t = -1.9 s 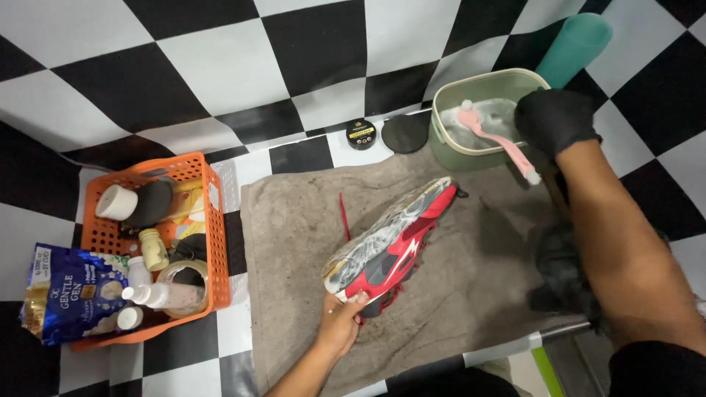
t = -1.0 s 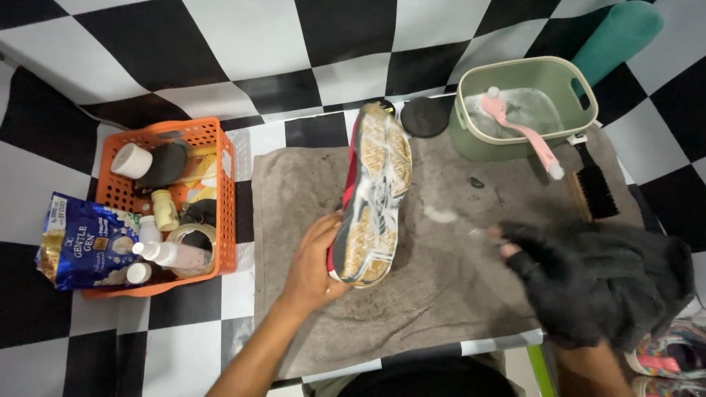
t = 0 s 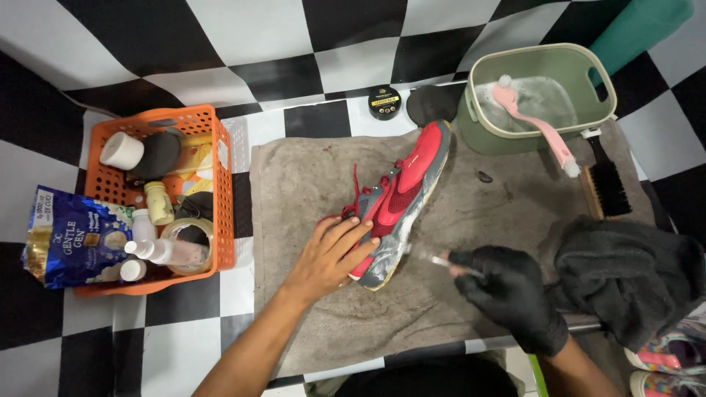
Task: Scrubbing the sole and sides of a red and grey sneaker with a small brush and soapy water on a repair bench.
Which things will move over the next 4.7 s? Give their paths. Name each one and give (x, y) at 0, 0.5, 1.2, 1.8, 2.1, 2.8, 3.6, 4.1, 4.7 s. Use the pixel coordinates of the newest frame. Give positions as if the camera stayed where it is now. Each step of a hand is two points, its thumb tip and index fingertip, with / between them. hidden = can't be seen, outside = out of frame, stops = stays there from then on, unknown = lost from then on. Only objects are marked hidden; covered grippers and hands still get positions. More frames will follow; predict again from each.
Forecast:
small clear toothbrush: (439, 260) (441, 260) (453, 217) (438, 247) (406, 298) (391, 305) (420, 258) (434, 232) (398, 294)
left hand: (356, 245)/(375, 240) (355, 246)/(374, 238) (361, 258)/(378, 240) (356, 250)/(377, 240) (362, 250)/(378, 240) (357, 250)/(375, 237) (360, 256)/(379, 240) (364, 259)/(379, 239) (369, 265)/(373, 237)
right hand: (453, 273)/(445, 253) (455, 275)/(452, 257) (472, 239)/(477, 223) (460, 269)/(455, 252) (438, 307)/(428, 291) (413, 324)/(405, 312) (445, 269)/(445, 255) (457, 247)/(459, 232) (425, 311)/(421, 301)

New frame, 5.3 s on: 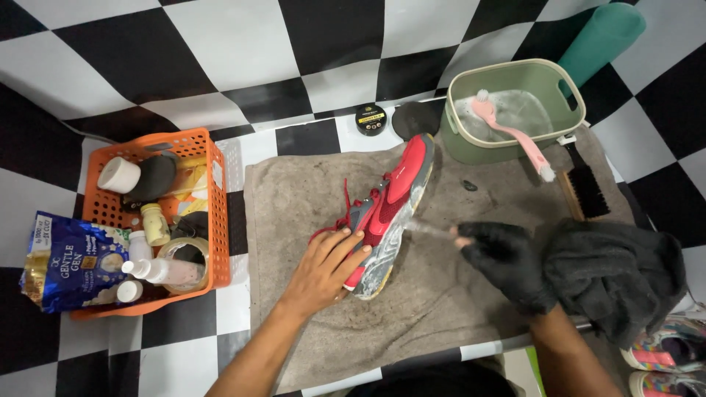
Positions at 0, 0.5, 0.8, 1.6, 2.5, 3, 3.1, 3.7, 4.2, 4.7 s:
small clear toothbrush: (432, 230) (505, 149) (552, 97) (452, 191) (452, 205) (442, 206) (450, 187) (453, 182) (420, 249) (427, 254)
right hand: (454, 244)/(458, 228) (557, 110)/(554, 113) (560, 91)/(565, 101) (478, 210)/(475, 191) (478, 212)/(475, 193) (468, 217)/(465, 203) (473, 203)/(470, 188) (476, 200)/(475, 185) (447, 261)/(442, 249) (448, 270)/(445, 252)

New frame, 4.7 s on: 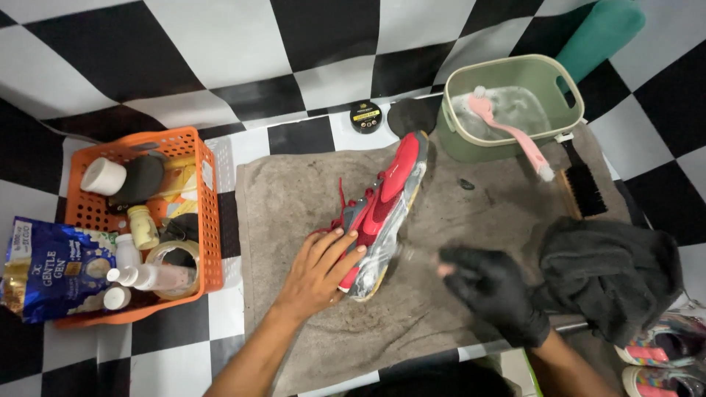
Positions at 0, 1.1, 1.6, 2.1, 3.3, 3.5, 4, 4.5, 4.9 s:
small clear toothbrush: (422, 258) (395, 297) (421, 237) (420, 244) (437, 223) (411, 286) (460, 186) (441, 211) (452, 162)
right hand: (444, 274)/(440, 255) (420, 314)/(417, 304) (447, 256)/(450, 240) (439, 256)/(442, 244) (458, 241)/(456, 226) (430, 296)/(425, 284) (478, 208)/(481, 195) (466, 222)/(463, 212) (474, 179)/(471, 170)

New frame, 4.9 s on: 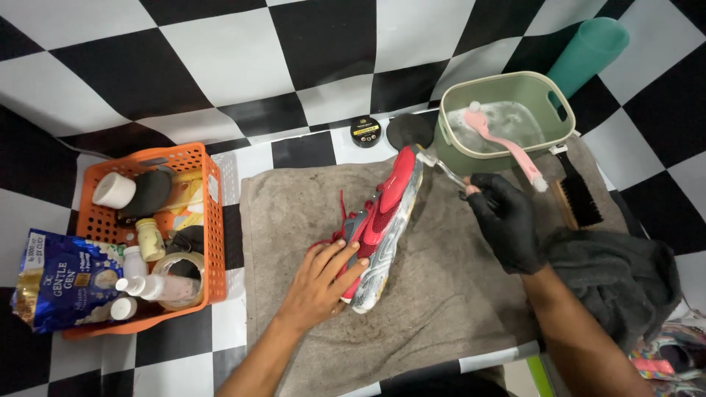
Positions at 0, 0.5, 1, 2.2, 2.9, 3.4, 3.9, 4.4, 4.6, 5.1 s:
small clear toothbrush: (448, 173) (442, 213) (443, 163) (422, 250) (524, 110) (598, 50) (564, 131) (417, 228) (418, 226) (427, 219)
right hand: (470, 190)/(467, 181) (464, 234)/(463, 220) (459, 183)/(459, 172) (447, 267)/(447, 252) (545, 113)/(546, 123) (623, 58)/(633, 50) (585, 151)/(586, 142) (444, 250)/(440, 232) (444, 245)/(441, 230) (451, 241)/(449, 224)

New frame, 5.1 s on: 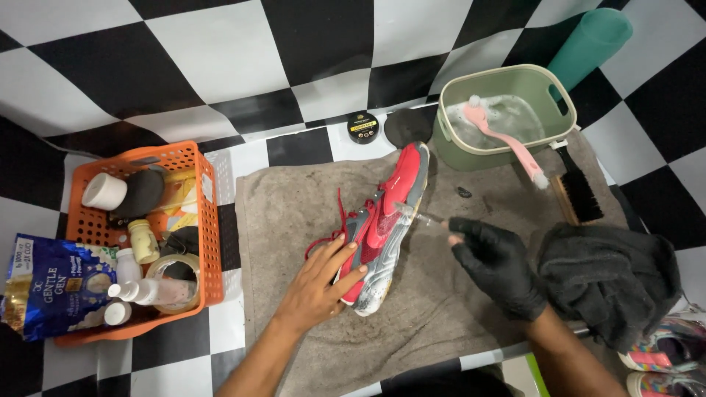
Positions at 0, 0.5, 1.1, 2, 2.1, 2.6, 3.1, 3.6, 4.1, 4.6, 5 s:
small clear toothbrush: (428, 218) (432, 218) (399, 275) (402, 274) (406, 276) (397, 256) (403, 276) (432, 249) (445, 216) (410, 291) (413, 275)
left hand: (344, 282)/(362, 269) (345, 281)/(362, 267) (343, 284)/(354, 274) stops
right hand: (452, 241)/(450, 224) (458, 242)/(455, 223) (427, 287)/(419, 273) (423, 288)/(412, 272) (432, 289)/(424, 276) (415, 271)/(405, 251) (420, 289)/(410, 271) (455, 266)/(452, 249) (473, 244)/(477, 225) (442, 296)/(440, 293) (442, 283)/(435, 272)

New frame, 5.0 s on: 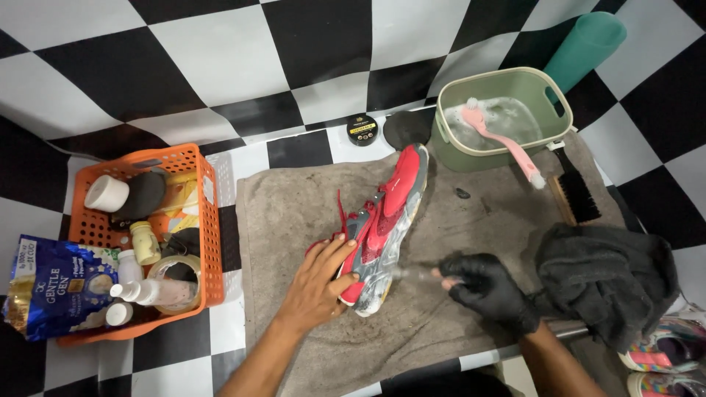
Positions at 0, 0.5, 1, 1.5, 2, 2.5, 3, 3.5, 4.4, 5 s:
red and grey sneaker: (383, 229) (369, 223) (368, 219) (365, 219) (371, 228) stops
small clear toothbrush: (414, 275) (500, 193) (528, 146) (556, 97) (447, 211) (443, 221) (435, 233) (434, 236) (439, 216) (409, 257)
left hand: (346, 287)/(352, 276) (352, 286)/(339, 251) (363, 284)/(331, 230) (353, 272)/(318, 230) (368, 295)/(331, 229) (365, 297)/(338, 241) stops
right hand: (443, 282)/(435, 271) (522, 227)/(532, 207) (550, 108)/(551, 114) (584, 109)/(573, 107) (464, 229)/(463, 213) (465, 236)/(463, 222) (465, 250)/(461, 236) (464, 252)/(459, 237) (462, 235)/(459, 218) (437, 272)/(427, 259)

